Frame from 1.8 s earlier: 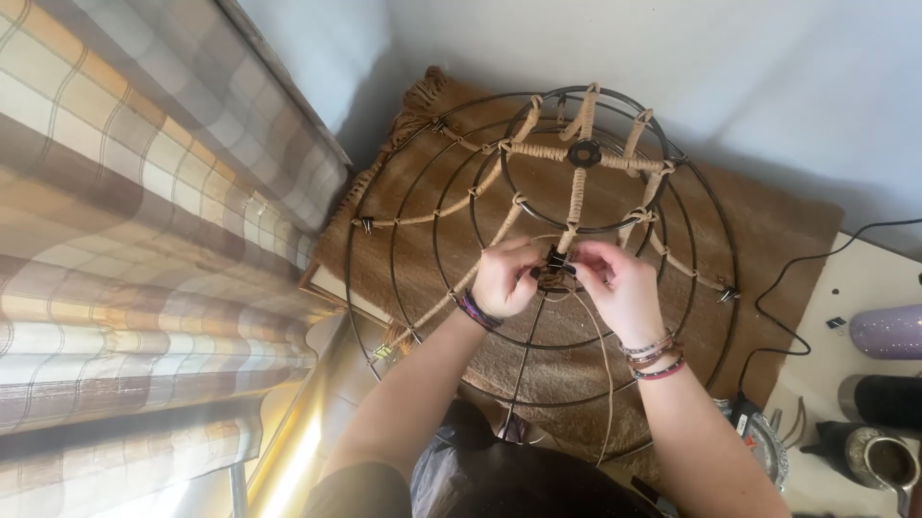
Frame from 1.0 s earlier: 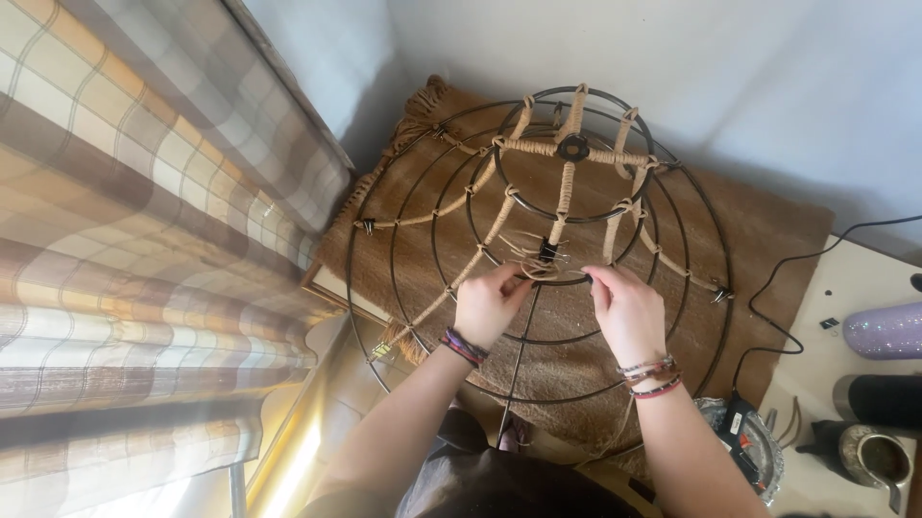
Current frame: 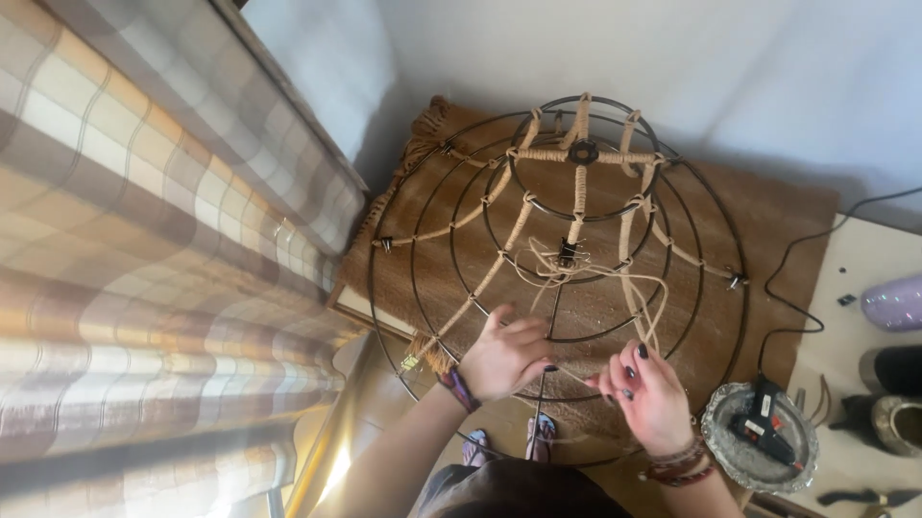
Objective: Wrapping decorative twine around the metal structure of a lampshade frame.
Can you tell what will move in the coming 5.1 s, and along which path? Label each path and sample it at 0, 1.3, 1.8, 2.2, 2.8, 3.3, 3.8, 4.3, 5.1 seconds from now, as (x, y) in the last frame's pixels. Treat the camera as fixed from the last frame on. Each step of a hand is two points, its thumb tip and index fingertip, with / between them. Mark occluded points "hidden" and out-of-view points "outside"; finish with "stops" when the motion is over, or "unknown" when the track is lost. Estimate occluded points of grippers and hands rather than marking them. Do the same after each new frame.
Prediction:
long strand of tan twine: (612, 309) (531, 319) (529, 350) (533, 339) (565, 342) (590, 296) (576, 363) (583, 359) (593, 325)
left hand: (554, 363)/(545, 362) (488, 347)/(485, 376) (467, 351)/(498, 358) (441, 416)/(437, 409) (501, 308)/(493, 262) (571, 325)/(590, 314) (407, 366)/(420, 388) (513, 288)/(501, 264) (532, 359)/(560, 334)
right hand: (641, 352)/(626, 378) (547, 343)/(524, 324) (457, 456)/(450, 461) (485, 396)/(477, 411) (596, 335)/(598, 316) (555, 376)/(554, 377) (668, 332)/(675, 367) (642, 343)/(668, 304) (556, 391)/(554, 401)

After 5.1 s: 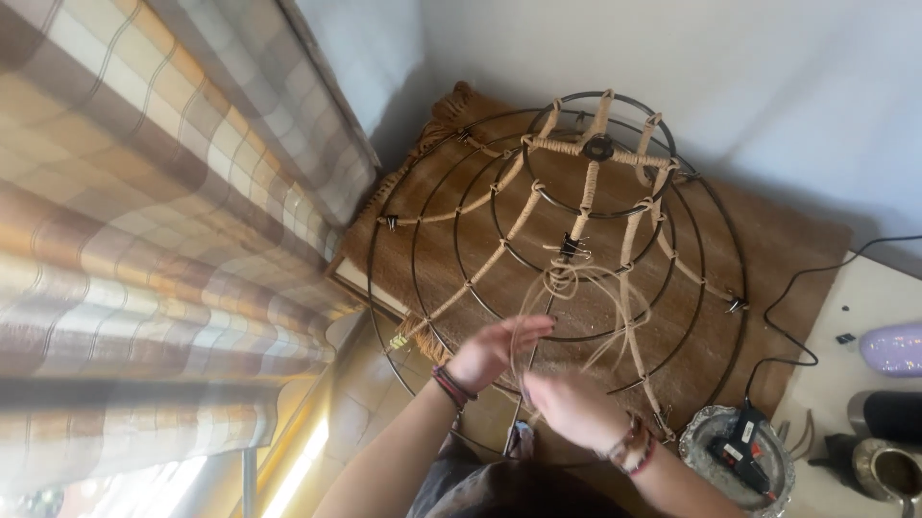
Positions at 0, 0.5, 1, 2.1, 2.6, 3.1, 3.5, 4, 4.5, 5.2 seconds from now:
long strand of tan twine: (583, 324) (533, 296) (541, 326) (507, 399) (532, 384) (545, 380) (536, 386) (549, 375) (559, 345) (572, 341)
left hand: (518, 350)/(549, 328) (495, 328)/(536, 337) (496, 346)/(508, 367) (493, 345)/(529, 334) (536, 282)/(538, 263) (540, 272)/(550, 261) (530, 280)/(539, 261) (537, 295)/(548, 303) (515, 304)/(519, 320) (472, 388)/(480, 409)
right hand: (538, 385)/(535, 395) (511, 415)/(507, 423) (502, 406)/(512, 413) (523, 433)/(509, 430) (628, 301)/(625, 287) (611, 273)/(616, 245) (577, 282)/(577, 274) (585, 315)/(591, 304) (527, 405)/(513, 417) (538, 365)/(518, 367)

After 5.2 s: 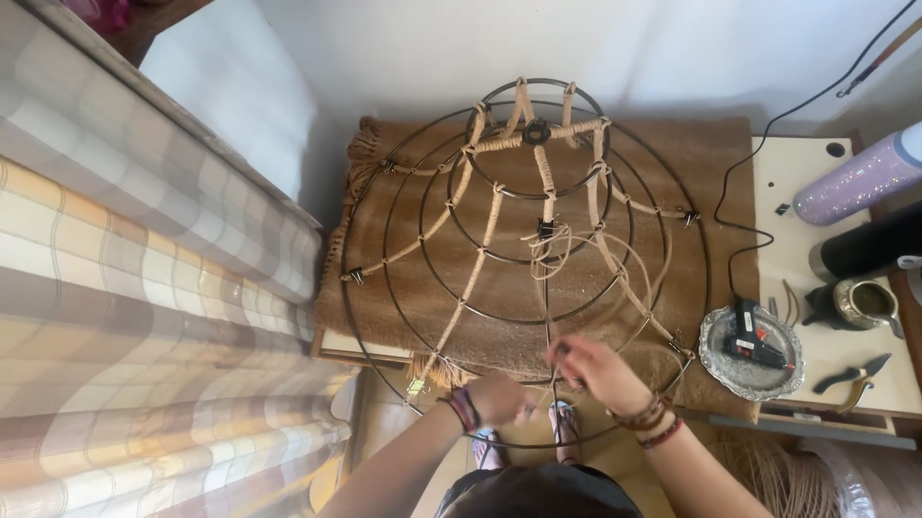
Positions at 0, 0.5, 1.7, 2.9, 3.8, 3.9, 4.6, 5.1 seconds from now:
long strand of tan twine: (583, 317) (549, 323) (572, 281) (559, 321) (562, 337) (562, 336) (551, 363) (551, 362)
left hand: (514, 401)/(529, 417) (518, 344)/(543, 335) (560, 291)/(567, 287) (538, 357)/(550, 360) (517, 348)/(539, 353) (527, 376)/(545, 386) (521, 359)/(538, 369) (539, 306)/(546, 304)
right hand: (565, 352)/(547, 362) (558, 414)/(559, 427) (558, 330)/(552, 306) (554, 379)/(549, 391) (582, 442)/(580, 442) (566, 424)/(564, 418) (574, 399)/(556, 404) (552, 278)/(551, 265)

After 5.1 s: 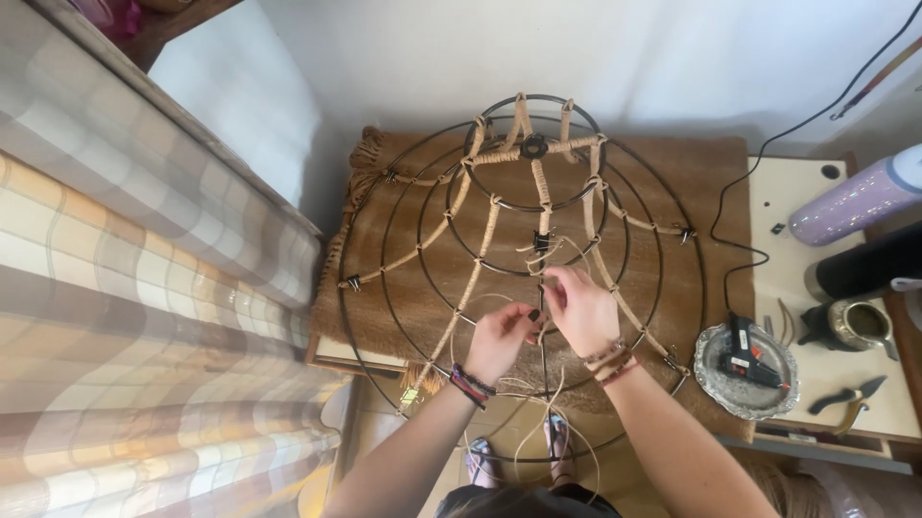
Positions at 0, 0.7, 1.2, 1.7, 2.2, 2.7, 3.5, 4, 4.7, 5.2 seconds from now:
long strand of tan twine: (540, 374) (544, 329) (568, 359) (559, 356) (564, 338) (564, 339) (549, 334) (544, 332) (555, 340) (544, 328)
left hand: (530, 318)/(537, 316) (534, 338)/(544, 336) (523, 343)/(540, 336) (525, 363)/(545, 368) (512, 298)/(541, 295) (506, 297)/(522, 294) (510, 437)/(530, 450) (510, 427)/(521, 434) (512, 293)/(508, 278) (543, 290)/(542, 289)
right hand: (544, 291)/(543, 278) (543, 362)/(537, 365) (558, 422)/(562, 444) (555, 408)/(557, 434) (543, 353)/(536, 359) (590, 366)/(589, 358) (542, 373)/(525, 372) (565, 386)/(546, 399) (578, 418)/(565, 389) (549, 326)/(546, 295)

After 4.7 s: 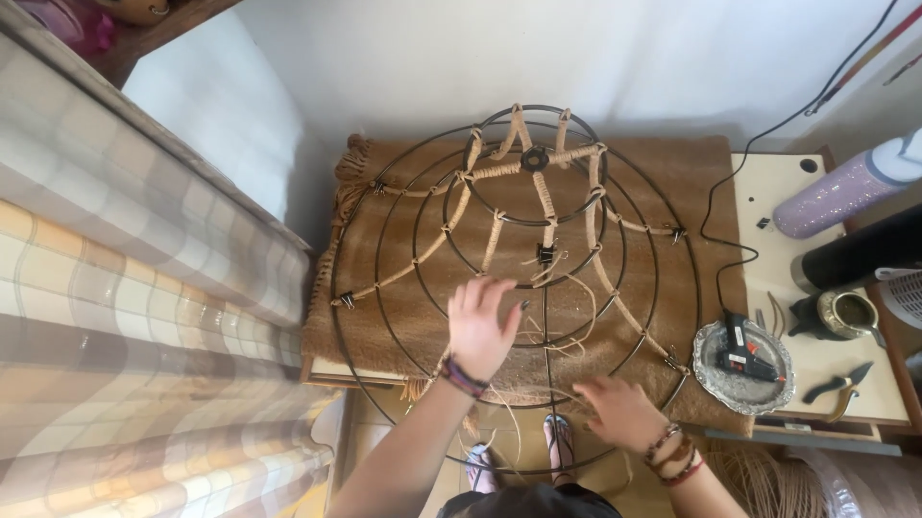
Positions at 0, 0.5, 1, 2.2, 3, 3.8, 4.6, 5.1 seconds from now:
long strand of tan twine: (562, 345) (551, 334) (572, 307) (559, 293) (553, 337) (566, 335) (532, 355) (542, 363)
left hand: (517, 301)/(513, 286) (549, 297)/(548, 296) (490, 333)/(486, 338) (568, 394)/(584, 372) (506, 430)/(524, 442) (538, 442)/(545, 444) (527, 419)/(539, 421) (515, 372)/(535, 367)
right hand: (588, 421)/(573, 392) (555, 332)/(551, 301) (603, 284)/(609, 306) (551, 336)/(536, 325) (551, 390)/(543, 399) (557, 376)/(532, 379) (566, 395)/(558, 416) (571, 423)/(577, 432)

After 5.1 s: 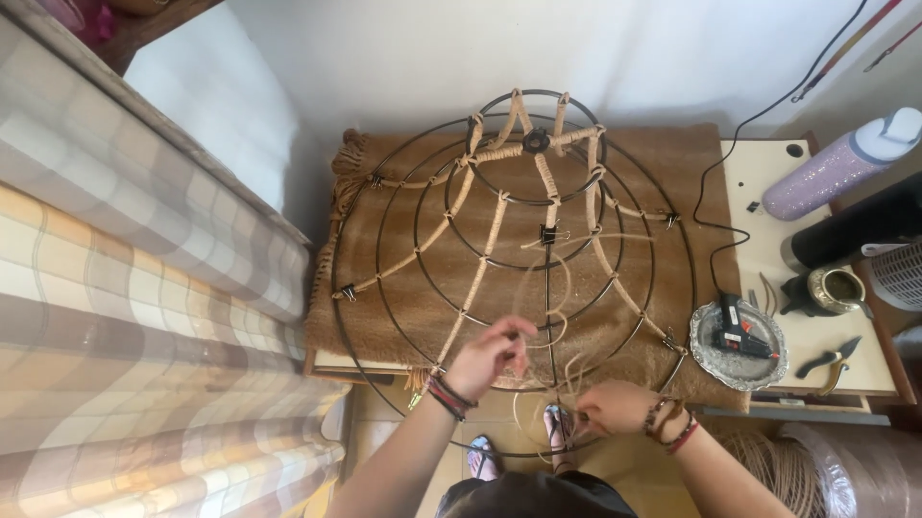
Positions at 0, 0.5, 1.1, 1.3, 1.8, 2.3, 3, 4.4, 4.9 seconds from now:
long strand of tan twine: (547, 345) (556, 355) (569, 315) (562, 341) (555, 321) (566, 317) (558, 325) (551, 317) (574, 322)
black binder clip: (547, 235) (547, 235) (547, 235) (547, 235) (547, 235) (547, 235) (547, 235) (547, 235) (571, 236)
left hand: (522, 353)/(542, 348) (539, 273)/(534, 256) (521, 345)/(525, 346) (425, 322)/(427, 345) (505, 304)/(515, 314) (530, 387)/(552, 396) (531, 370)/(552, 353) (522, 286)/(513, 258) (532, 253)/(541, 261)
right hand: (577, 404)/(582, 412) (590, 344)/(578, 336) (620, 331)/(620, 364) (634, 331)/(638, 360) (609, 344)/(616, 340) (589, 431)/(580, 432) (564, 421)/(565, 435) (596, 260)/(588, 240) (587, 239)/(582, 230)

